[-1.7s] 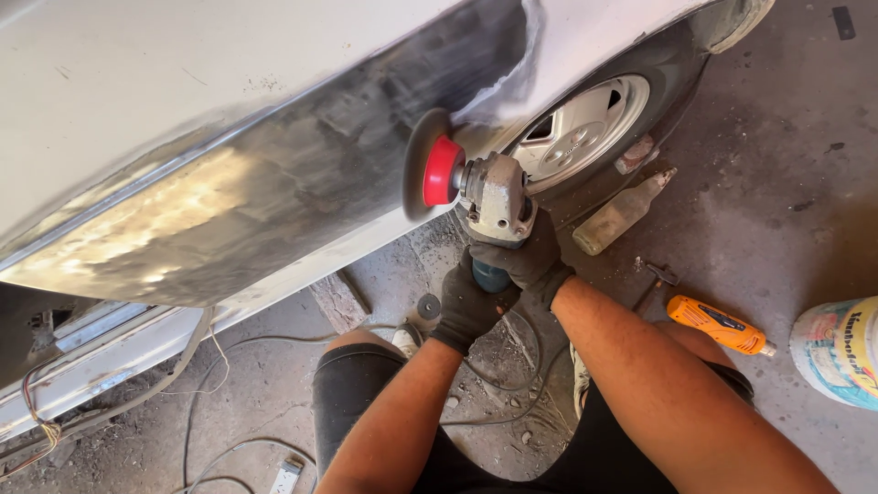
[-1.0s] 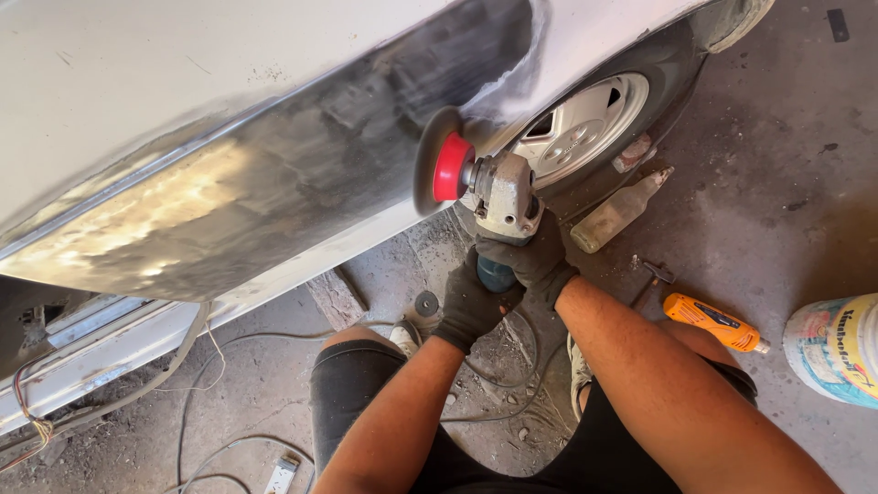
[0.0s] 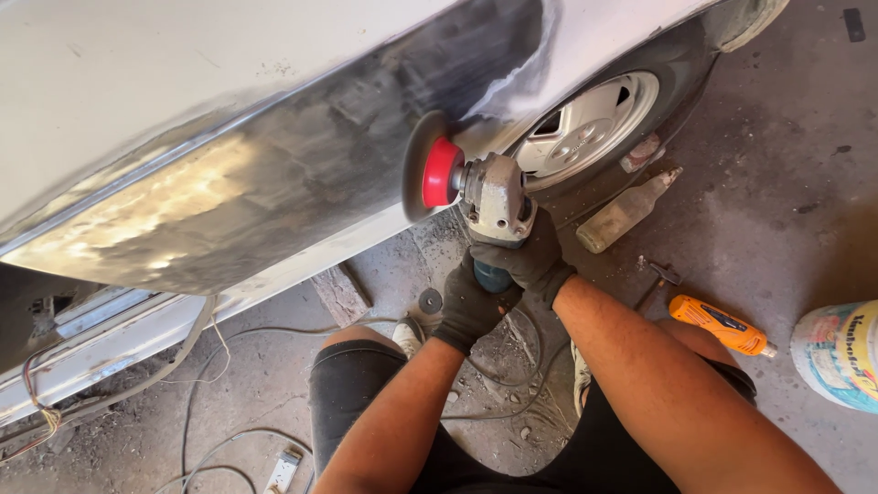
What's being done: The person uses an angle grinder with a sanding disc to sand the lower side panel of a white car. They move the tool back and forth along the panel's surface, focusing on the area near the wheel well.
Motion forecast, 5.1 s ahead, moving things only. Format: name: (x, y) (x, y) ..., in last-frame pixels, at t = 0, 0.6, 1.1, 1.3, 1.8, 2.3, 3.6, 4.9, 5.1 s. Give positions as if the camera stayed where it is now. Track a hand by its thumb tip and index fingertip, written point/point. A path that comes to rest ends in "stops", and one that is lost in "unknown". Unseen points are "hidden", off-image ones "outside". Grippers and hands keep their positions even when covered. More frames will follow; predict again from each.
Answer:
angle grinder with red sanding pad: (491, 199) (504, 203) (517, 193) (517, 195) (526, 190) (510, 199) (532, 180) (550, 185) (555, 182)
left hand: (514, 273)/(489, 254) (520, 278)/(500, 255) (530, 280)/(507, 256) (529, 281)/(506, 257) (534, 278)/(509, 253) (527, 282)/(501, 259) (532, 274)/(507, 248) (564, 285)/(531, 259) (570, 316)/(538, 260)
right hand: (466, 263)/(485, 198) (475, 264)/(495, 198) (481, 260)/(502, 194) (479, 260)/(501, 194) (486, 259)/(507, 193) (477, 265)/(496, 198) (489, 260)/(510, 192) (505, 247)/(555, 206) (510, 243)/(555, 208)

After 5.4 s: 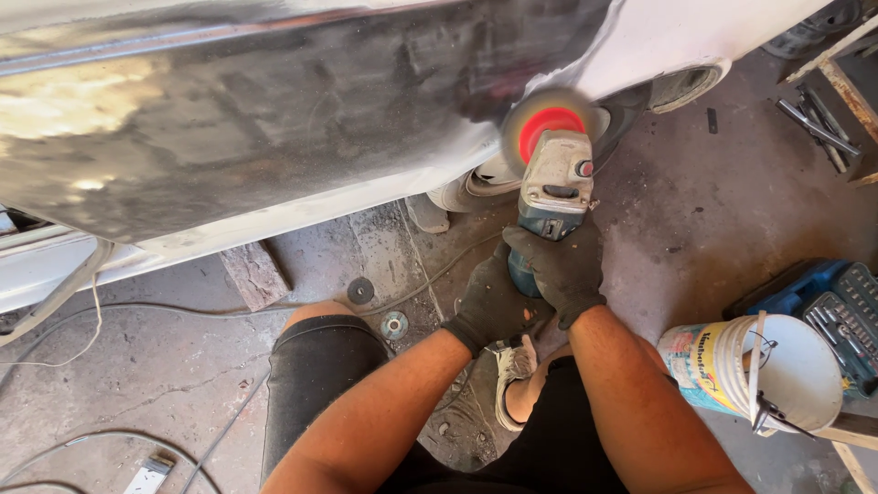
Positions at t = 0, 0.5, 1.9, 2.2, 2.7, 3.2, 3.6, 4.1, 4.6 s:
angle grinder with red sanding pad: (554, 180) (555, 176) (565, 170) (569, 163) (572, 163) (572, 159) (579, 160) (579, 155) (567, 159)
left hand: (563, 280)/(521, 241) (562, 298)/(522, 234) (566, 283)/(529, 226) (568, 281)/(527, 217) (568, 267)/(524, 217) (564, 280)/(530, 215) (568, 275)/(536, 211) (561, 219)/(536, 203) (557, 256)/(531, 211)
right hand: (501, 233)/(541, 207) (505, 238)/(552, 204) (514, 227)/(566, 188) (516, 230)/(566, 185) (521, 230)/(564, 184) (523, 231)/(564, 182) (518, 207)/(573, 172) (521, 214)/(570, 175) (516, 221)/(563, 180)

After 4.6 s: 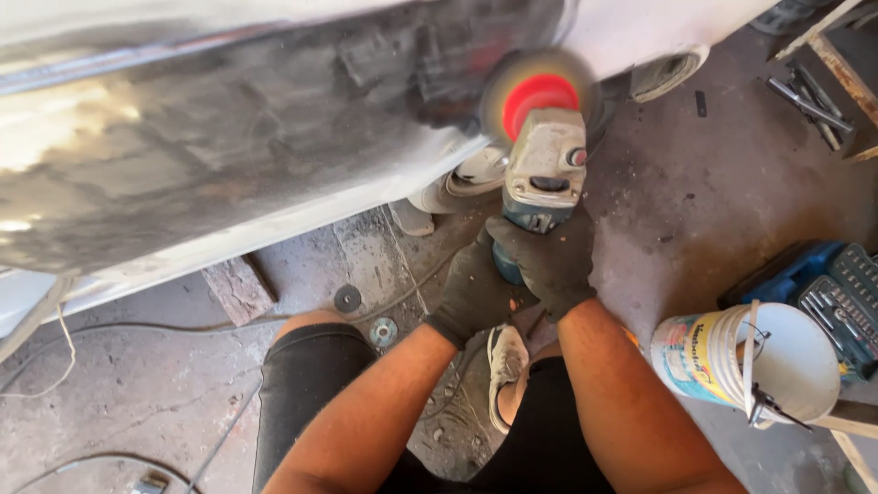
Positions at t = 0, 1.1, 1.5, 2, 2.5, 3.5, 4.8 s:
angle grinder with red sanding pad: (543, 165) (567, 157) (562, 153) (570, 144) (575, 150) (588, 144) (601, 131)
left hand: (536, 267)/(508, 220) (559, 279)/(520, 211) (557, 276)/(518, 205) (558, 266)/(522, 201) (564, 266)/(524, 207) (567, 275)/(539, 203) (575, 264)/(539, 204)
right hand: (494, 231)/(541, 187) (503, 215)/(564, 174) (504, 206)/(575, 171) (502, 202)/(582, 173) (507, 188)/(582, 156) (513, 188)/(580, 148) (518, 186)/(550, 161)

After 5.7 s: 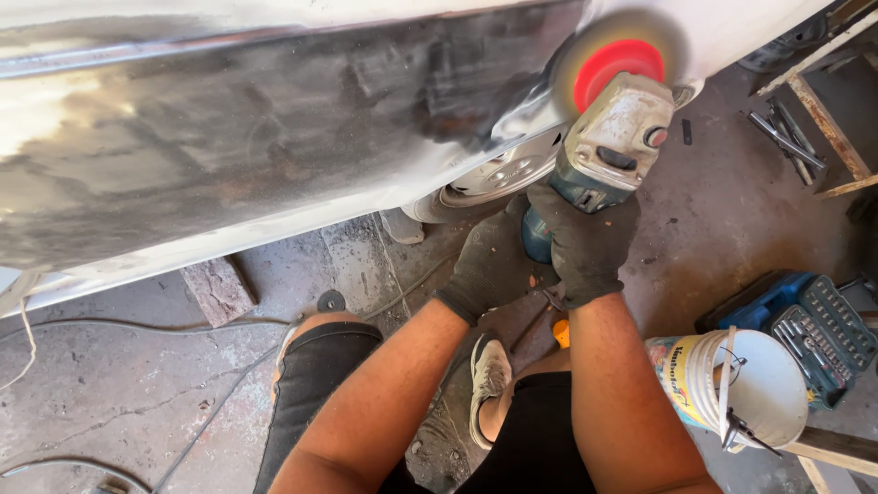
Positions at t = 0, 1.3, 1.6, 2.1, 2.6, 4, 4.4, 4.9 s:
angle grinder with red sanding pad: (610, 139) (563, 176) (575, 165) (571, 156) (517, 159) (555, 238) (530, 205) (534, 201)
left hand: (573, 259)/(533, 191) (535, 262)/(521, 235) (542, 287)/(516, 222) (541, 272)/(505, 205) (535, 273)/(506, 220) (530, 357)/(503, 289) (518, 324)/(490, 276) (511, 327)/(486, 267)
right hand: (531, 174)/(581, 156) (488, 216)/(553, 192) (487, 212)/(550, 188) (491, 209)/(547, 187) (472, 225)/(516, 188) (499, 278)/(520, 269) (481, 248)/(513, 239) (479, 237)/(511, 230)

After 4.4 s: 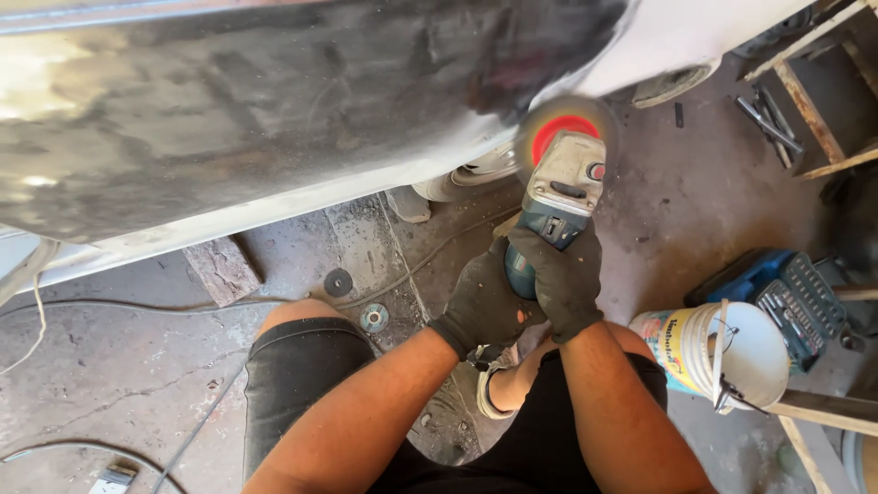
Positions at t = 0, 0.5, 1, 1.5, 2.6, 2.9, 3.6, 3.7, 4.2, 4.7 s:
angle grinder with red sanding pad: (564, 184) (570, 180) (570, 171) (568, 165) (561, 212) (503, 171) (523, 174) (521, 171) (483, 182) (501, 178)
left hand: (553, 298)/(520, 253) (547, 301)/(517, 244) (553, 294)/(523, 240) (554, 289)/(527, 229) (536, 318)/(526, 269) (500, 284)/(466, 246) (492, 271)/(463, 236) (492, 269)/(464, 234) (475, 280)/(443, 245) (482, 273)/(452, 238)
right hand: (515, 226)/(545, 217) (515, 214)/(543, 208) (500, 205)/(549, 187) (494, 193)/(565, 178) (509, 269)/(545, 234) (477, 228)/(498, 199) (518, 209)/(517, 189) (514, 210)/(513, 191) (446, 235)/(467, 203) (464, 226)/(483, 199)

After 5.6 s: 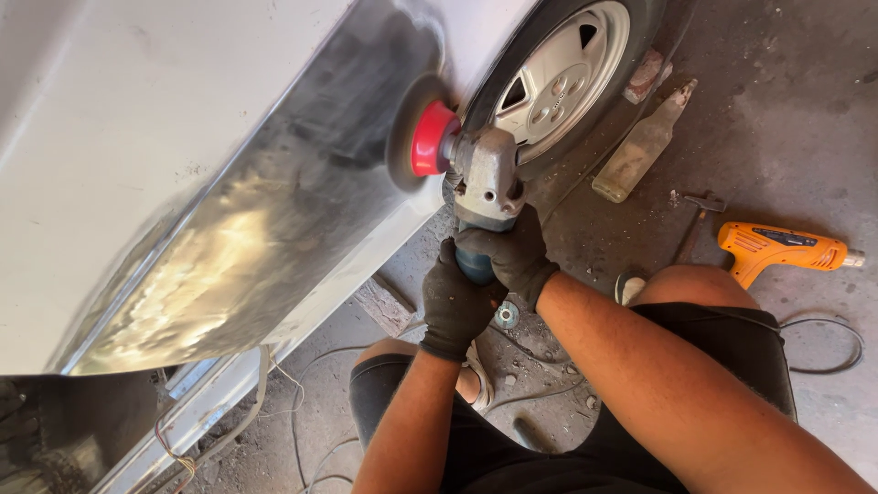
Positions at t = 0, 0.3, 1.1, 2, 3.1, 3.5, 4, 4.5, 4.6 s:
angle grinder with red sanding pad: (477, 178) (474, 179) (462, 182) (465, 171) (462, 170) (470, 156) (456, 199) (467, 176) (467, 171)
left hand: (500, 271)/(462, 247) (498, 271)/(460, 247) (487, 267)/(450, 252) (487, 265)/(448, 244) (487, 260)/(448, 238) (497, 246)/(461, 226) (490, 268)/(461, 263) (493, 260)/(458, 243) (493, 256)/(458, 237)
right hand: (458, 245)/(469, 207) (451, 242)/(469, 206) (434, 247)/(453, 193) (439, 235)/(455, 184) (440, 234)/(456, 182) (455, 220)/(468, 173) (450, 255)/(459, 215) (442, 236)/(464, 178) (447, 238)/(468, 181)

